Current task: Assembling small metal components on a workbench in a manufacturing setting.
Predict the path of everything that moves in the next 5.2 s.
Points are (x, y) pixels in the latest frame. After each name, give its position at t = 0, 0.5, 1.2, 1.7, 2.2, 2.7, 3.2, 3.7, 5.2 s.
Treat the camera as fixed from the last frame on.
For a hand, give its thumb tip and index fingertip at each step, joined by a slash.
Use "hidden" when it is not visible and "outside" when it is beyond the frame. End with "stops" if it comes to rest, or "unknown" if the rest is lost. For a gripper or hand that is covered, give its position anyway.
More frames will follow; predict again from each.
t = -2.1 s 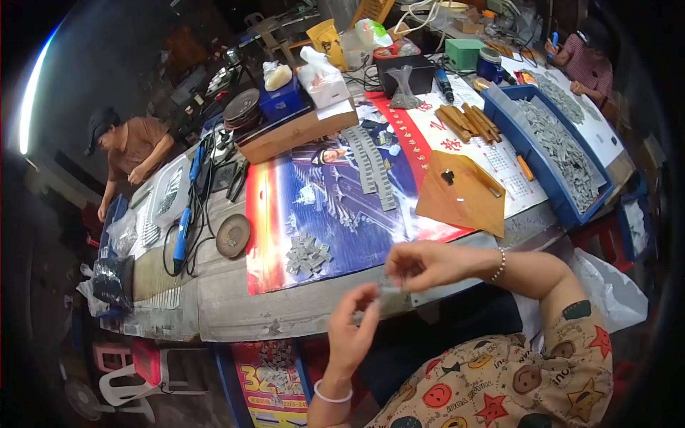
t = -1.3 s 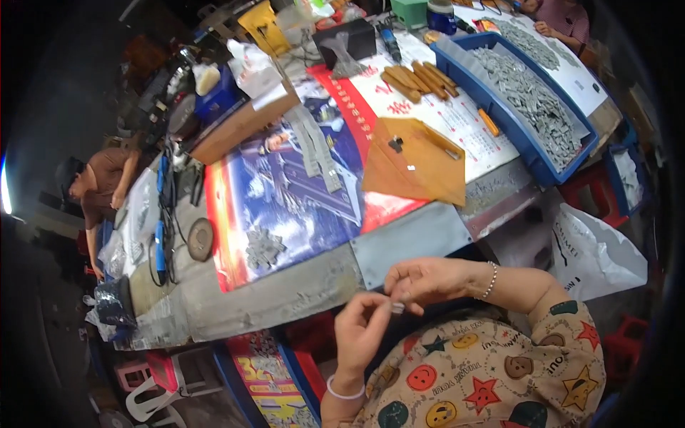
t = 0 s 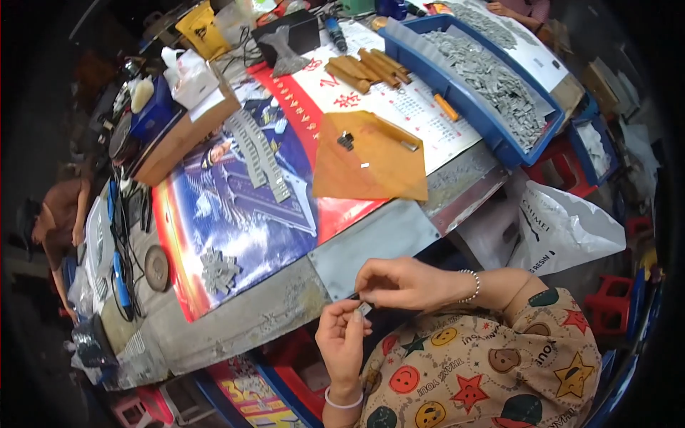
small grey rectangular housing: (364, 309) (362, 315) (370, 312) (374, 310) (380, 305) (366, 295) (366, 303) (367, 308) (361, 303)
tiny shiny metal insert: (365, 165) (365, 165) (357, 157) (359, 190) (362, 232) (364, 282) (359, 298) (355, 298) hidden
left hand: (356, 311)/(355, 303) (355, 317)/(356, 308) (364, 314)/(365, 303) (367, 312)/(368, 302) (373, 309)/(375, 297) (360, 301)/(358, 288) (359, 305)/(356, 300) (360, 306)/(359, 303) (352, 307)/(343, 292)
right hand: (372, 298)/(364, 291) (368, 160)/(369, 155) (370, 160)/(364, 157) (373, 165)/(365, 161) (372, 165)/(373, 162) (374, 277)/(371, 272) (368, 296)/(364, 292) (364, 295)/(360, 294) (372, 292)/(374, 291)

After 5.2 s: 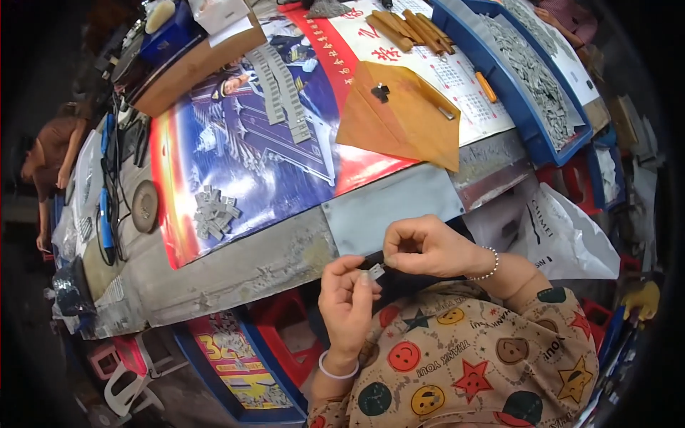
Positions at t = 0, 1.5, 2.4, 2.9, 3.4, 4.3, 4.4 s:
small grey rectangular housing: (375, 272) (377, 286) (381, 288) (382, 286) (379, 282) (342, 242) (326, 230)
small dark metal hand tool: (377, 258) hidden hidden hidden hidden (377, 232) (393, 222)
left hand: (365, 275)/(357, 258) (376, 287)/(361, 282) (369, 292)/(353, 273) (372, 292)/(356, 272) (368, 284)/(354, 263) (338, 250)/(336, 232) (325, 237)/(321, 220)
right hand: (391, 262)/(392, 261) (383, 279)/(379, 275) (391, 284)/(374, 284) (388, 282)/(375, 281) (394, 283)/(386, 271) (381, 250)/(373, 231) (388, 238)/(379, 215)

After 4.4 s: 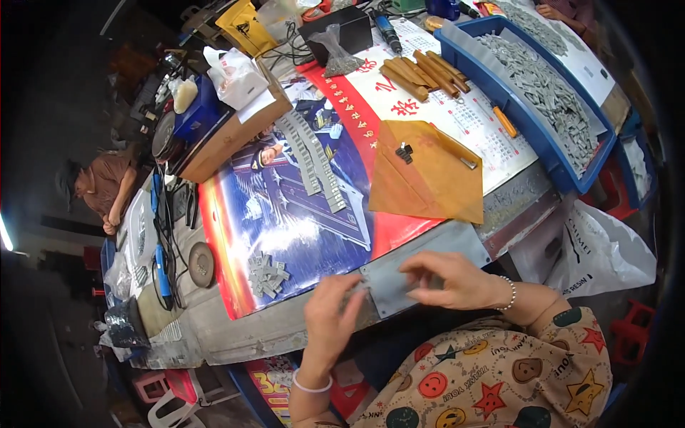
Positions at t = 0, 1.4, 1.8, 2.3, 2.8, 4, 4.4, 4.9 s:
small grey rectangular housing: (362, 288) (314, 211) (317, 203) (319, 196) stops
small grey rectangular housing: hidden hidden hidden hidden hidden (271, 285) (266, 292) (392, 330)
small dark metal hand tool: (420, 278) (457, 269) (455, 268) (454, 269) (454, 268) (459, 261) (454, 265) (395, 319)
left hand: (362, 293)/(357, 279) (314, 219)/(309, 209) (314, 210)/(310, 205) (313, 204)/(310, 201) (310, 202)/(308, 200) (275, 289)/(264, 282) (273, 294)/(263, 289) (393, 333)/(379, 316)
right hand: (416, 293)/(407, 273) (448, 270)/(450, 261) (448, 269)/(450, 261) (446, 271)/(448, 262) (446, 267)/(448, 261) (451, 254)/(450, 254) (446, 258)/(446, 258) (407, 330)/(401, 315)

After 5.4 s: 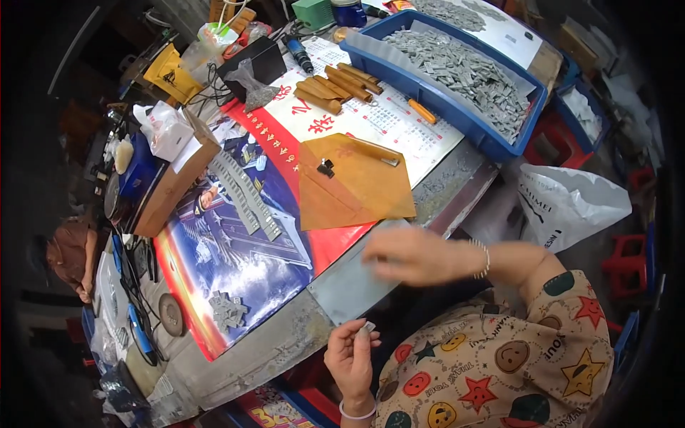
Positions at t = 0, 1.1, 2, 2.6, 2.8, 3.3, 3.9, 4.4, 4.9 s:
small grey rectangular housing: (368, 327) (358, 310) (360, 310) (361, 310) (361, 307) (359, 306) (365, 321) (389, 318) (375, 312)
tiny shiny metal insert: hidden hidden hidden hidden hidden (349, 184) (366, 241) (385, 308) (368, 303)
left hand: (361, 331)/(359, 320) (353, 312)/(351, 304) unknown
right hand: (379, 270)/(372, 262) (365, 179)/(344, 172) (372, 192)/(358, 185) (360, 184)/(359, 178) (361, 182)/(361, 177) (357, 181)/(356, 177) (368, 218)/(365, 212) (403, 308)/(401, 305) (386, 296)/(375, 290)

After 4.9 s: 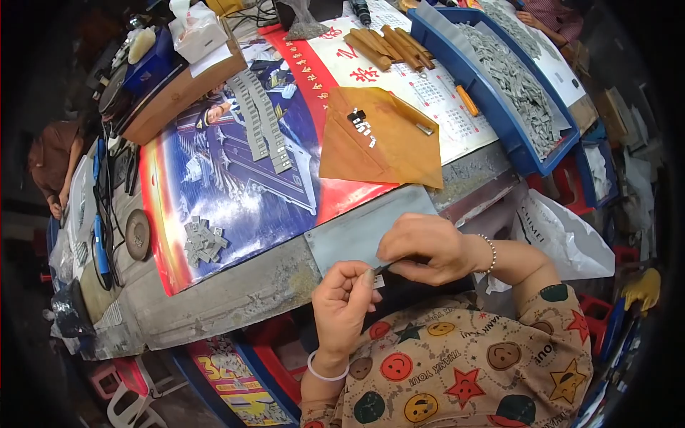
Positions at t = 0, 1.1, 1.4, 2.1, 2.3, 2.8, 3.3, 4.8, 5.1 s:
small grey rectangular housing: (378, 281) (378, 285) (378, 284) (372, 294) (366, 290) (362, 287) (359, 285) (366, 289) (371, 291)
small dark metal hand tool: (387, 264) (384, 273) (379, 275) (369, 280) (365, 279) hidden hidden hidden hidden
left hand: (368, 272)/(370, 270) (371, 284)/(370, 272) (370, 285)/(369, 282) (364, 290)/(365, 285) (357, 288)/(354, 275) (359, 290)/(339, 271) (355, 290)/(337, 271) (357, 296)/(341, 277) (367, 296)/(353, 281)
right hand: (397, 267)/(390, 257) (392, 279)/(382, 270) (391, 281)/(381, 269) (378, 282)/(379, 282) (379, 281)/(382, 280) (375, 282)/(378, 278) (373, 283)/(377, 275) (373, 280)/(364, 285) (374, 283)/(370, 285)

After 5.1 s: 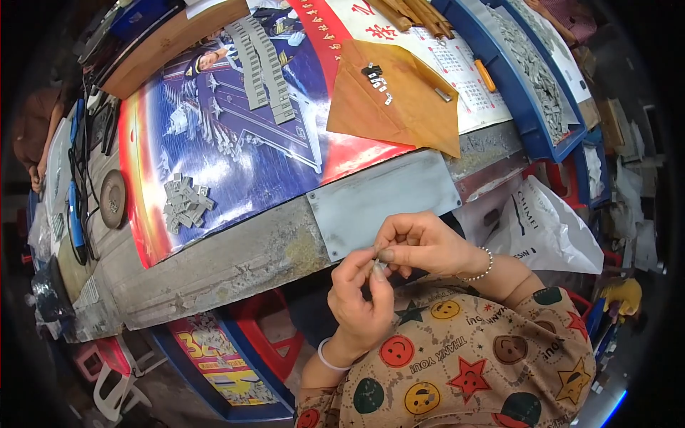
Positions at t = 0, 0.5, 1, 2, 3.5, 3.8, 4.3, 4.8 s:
small grey rectangular housing: (380, 262) (385, 261) (381, 261) (260, 145) (266, 108) (269, 102) (257, 110) (241, 121)
left hand: (374, 268)/(361, 250) (373, 268)/(357, 244) (367, 265)/(352, 239) (306, 276)/(285, 256) (257, 121)/(254, 116) (261, 116)/(258, 110) (274, 138)/(270, 127) (283, 302)/(275, 293)
right hand: (386, 253)/(378, 255) (391, 256)/(378, 256) (396, 258)/(382, 248) (289, 146)/(286, 132) (414, 213)/(416, 205) (413, 212)/(416, 205) (421, 205)/(422, 203) (417, 202)/(418, 199)

